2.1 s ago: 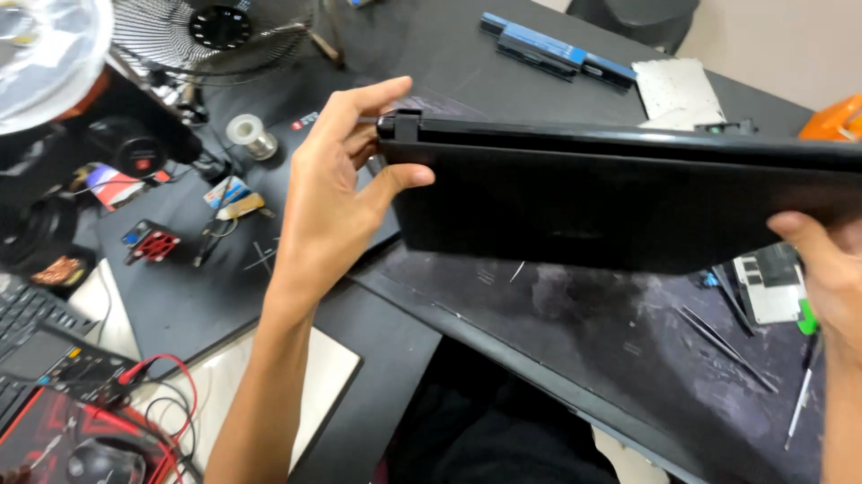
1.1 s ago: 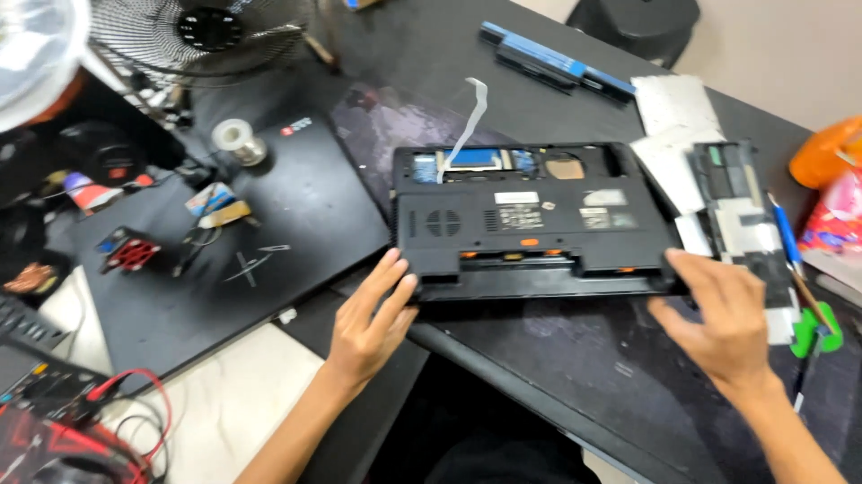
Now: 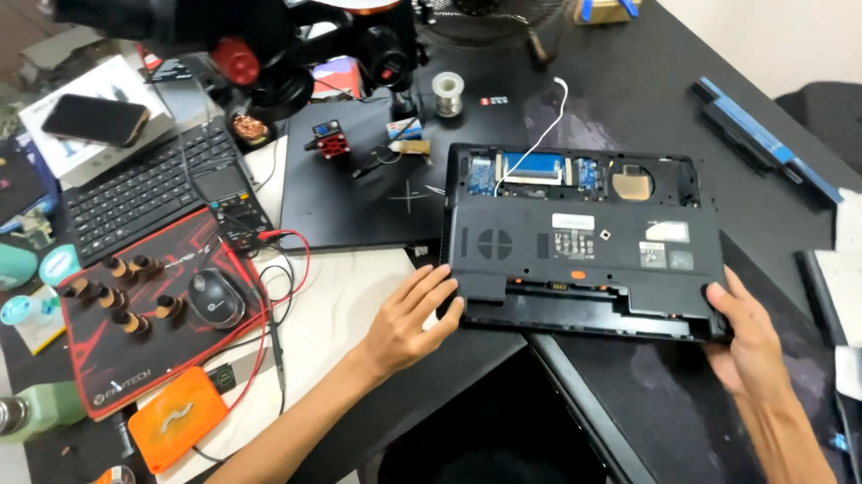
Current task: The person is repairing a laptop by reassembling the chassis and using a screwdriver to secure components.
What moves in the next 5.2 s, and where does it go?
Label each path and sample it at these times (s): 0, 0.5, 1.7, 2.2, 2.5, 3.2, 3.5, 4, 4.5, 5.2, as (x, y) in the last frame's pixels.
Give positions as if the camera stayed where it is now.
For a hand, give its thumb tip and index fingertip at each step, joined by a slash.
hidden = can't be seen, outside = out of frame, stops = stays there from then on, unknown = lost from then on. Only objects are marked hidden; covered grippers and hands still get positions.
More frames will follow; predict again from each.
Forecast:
black laptop with open underside: (579, 242) (487, 248) (473, 231) (477, 224) stops
small blue magnet with screws: (840, 442) (840, 442) (840, 442) (840, 442) (840, 442) (753, 424) (753, 405) (751, 367) (657, 293) (471, 235)
black screwdriver with blue cap: outside outside outside outside outside outside outside outside (811, 263) (532, 238)
left hand: (448, 311)/(457, 299) (378, 345)/(383, 335) (367, 326)/(380, 297) (481, 343)/(482, 313) (574, 347)/(584, 320) (763, 442)/(800, 426) (766, 419)/(780, 400) (761, 383)/(773, 362) (662, 312)/(666, 284) (471, 242)/(473, 218)
right hand: (710, 283)/(695, 252) (608, 264)/(594, 235) (568, 305)/(607, 234) (735, 333)/(750, 303) outside (783, 445)/(774, 425) outside outside (741, 263)/(726, 253) (509, 241)/(511, 235)

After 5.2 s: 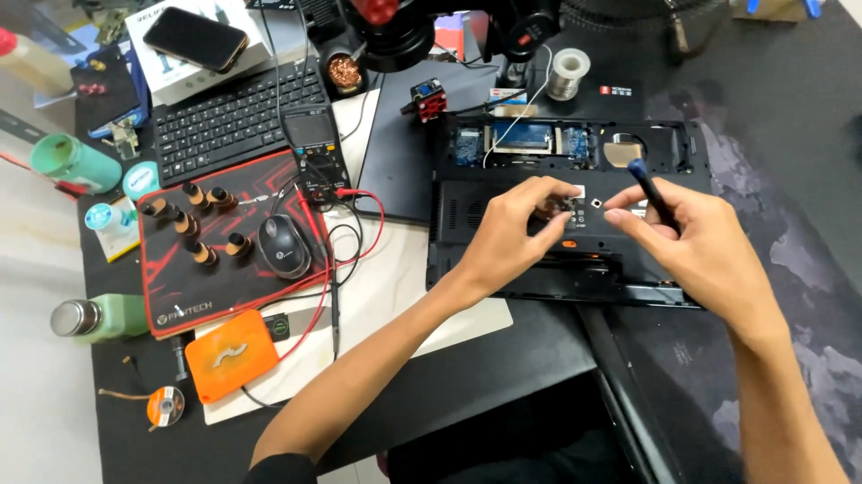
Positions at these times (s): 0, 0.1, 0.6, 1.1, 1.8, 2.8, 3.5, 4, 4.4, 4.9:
small blue magnet with screws: (566, 208) (563, 208) (574, 213) (574, 215) (575, 226) (566, 221) (574, 225) (588, 217) (580, 220) (581, 222)
black screwdriver with blue cap: (664, 215) (658, 216) (626, 223) (622, 219) (633, 220) (647, 222) (660, 227) (665, 217) (670, 221) (671, 222)
left hand: (568, 216)/(575, 190) (565, 219)/(573, 191) (574, 227)/(569, 199) (569, 228)/(574, 203) (570, 234)/(574, 214) (563, 225)/(570, 205) (579, 230)/(586, 203) (589, 233)/(595, 196) (584, 227)/(591, 198) (587, 230)/(604, 199)
right hand: (613, 221)/(614, 215) (613, 220)/(615, 213) (593, 229)/(595, 215) (588, 228)/(593, 215) (593, 230)/(595, 222) (584, 242)/(585, 216) (601, 243)/(595, 231) (616, 222)/(600, 234) (610, 223)/(596, 226) (607, 225)/(593, 222)

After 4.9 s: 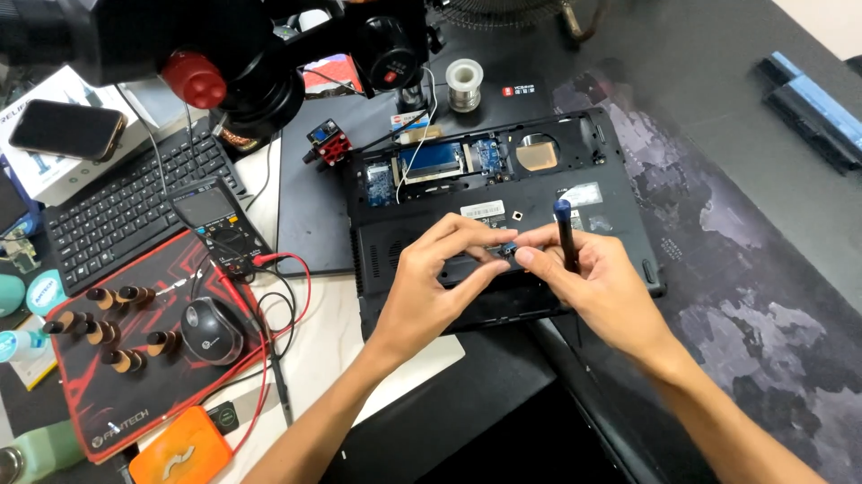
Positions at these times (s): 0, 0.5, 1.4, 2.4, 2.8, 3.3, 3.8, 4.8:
small blue magnet with screws: (508, 250) (506, 244) (546, 225) stops
black screwdriver with blue cap: (571, 259) (572, 258) (627, 205) (604, 211) (598, 200) (454, 283) (342, 328) (336, 319)
left hand: (502, 271)/(510, 236) (499, 262)/(495, 243) (472, 242)/(471, 244) (460, 238)/(462, 241) (444, 247)/(439, 227) (333, 322)/(336, 300) (347, 351)/(353, 304) (384, 348)/(359, 306)
right hand: (525, 256)/(514, 253) (526, 256)/(517, 252) (618, 215)/(622, 171) (627, 208)/(667, 189) (622, 202)/(655, 171) (475, 266)/(510, 226) (366, 326)/(365, 294) (351, 331)/(356, 287)

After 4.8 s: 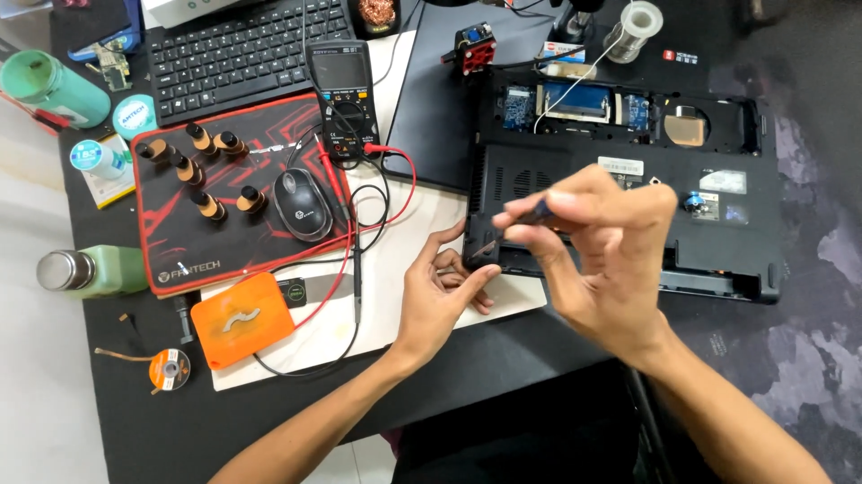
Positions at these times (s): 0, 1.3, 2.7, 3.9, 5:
black screwdriver with blue cap: (515, 226) (519, 236) (560, 214) (829, 224) (807, 224)
left hand: (491, 273)/(467, 222) (465, 249)/(460, 222) (461, 242)/(460, 217) (730, 204)/(742, 182) (731, 221)/(739, 191)
right hand: (516, 244)/(566, 197) (520, 239)/(566, 200) (600, 205)/(653, 170) (782, 211)/(775, 200) (767, 218)/(772, 205)

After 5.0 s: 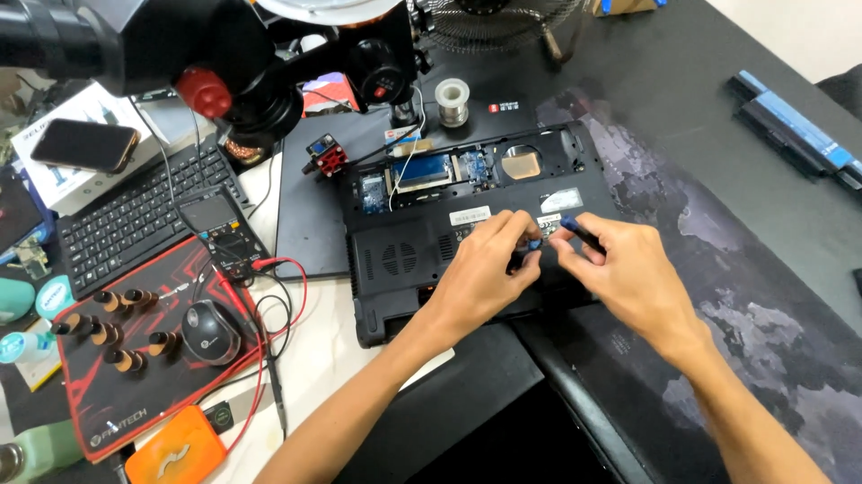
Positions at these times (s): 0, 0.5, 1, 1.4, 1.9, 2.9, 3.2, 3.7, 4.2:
small blue magnet with screws: (532, 246) hidden hidden hidden (484, 229) stops
black screwdriver with blue cap: (593, 243) (594, 241) (623, 216) (691, 202) (673, 197) (740, 242) (727, 242) (721, 231) (719, 232)
left hand: (538, 259)/(530, 236) (526, 256)/(527, 231) (532, 240)/(530, 232) (521, 226)/(520, 218) (522, 225)/(523, 216) (632, 281)/(622, 258) (636, 282)/(625, 257) (637, 278)/(626, 253) (632, 272)/(621, 251)
right hand: (563, 249)/(567, 236) (557, 250)/(556, 245) (593, 223)/(582, 196) (727, 193)/(745, 183) (694, 187)/(734, 183) (754, 240)/(837, 214) (722, 249)/(812, 213) (741, 218)/(809, 193) (749, 223)/(809, 203)

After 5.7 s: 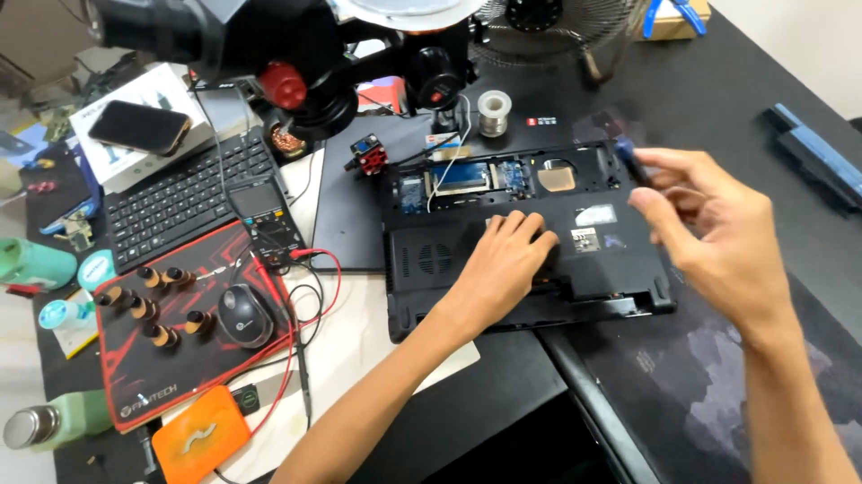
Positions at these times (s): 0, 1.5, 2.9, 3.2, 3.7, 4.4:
small blue magnet with screws: hidden (534, 233) hidden (508, 235) stops
black screwdriver with blue cap: (641, 179) (581, 232) (624, 173) (629, 174) (633, 171) (628, 182)
left hand: (525, 263)/(551, 240) (529, 237)/(526, 226) (512, 223)/(505, 214) stops
right hand: (640, 194)/(646, 152) (547, 231)/(556, 228) (609, 185)/(615, 154) (643, 170)/(675, 143) (650, 168)/(674, 150) (643, 181)/(676, 165)

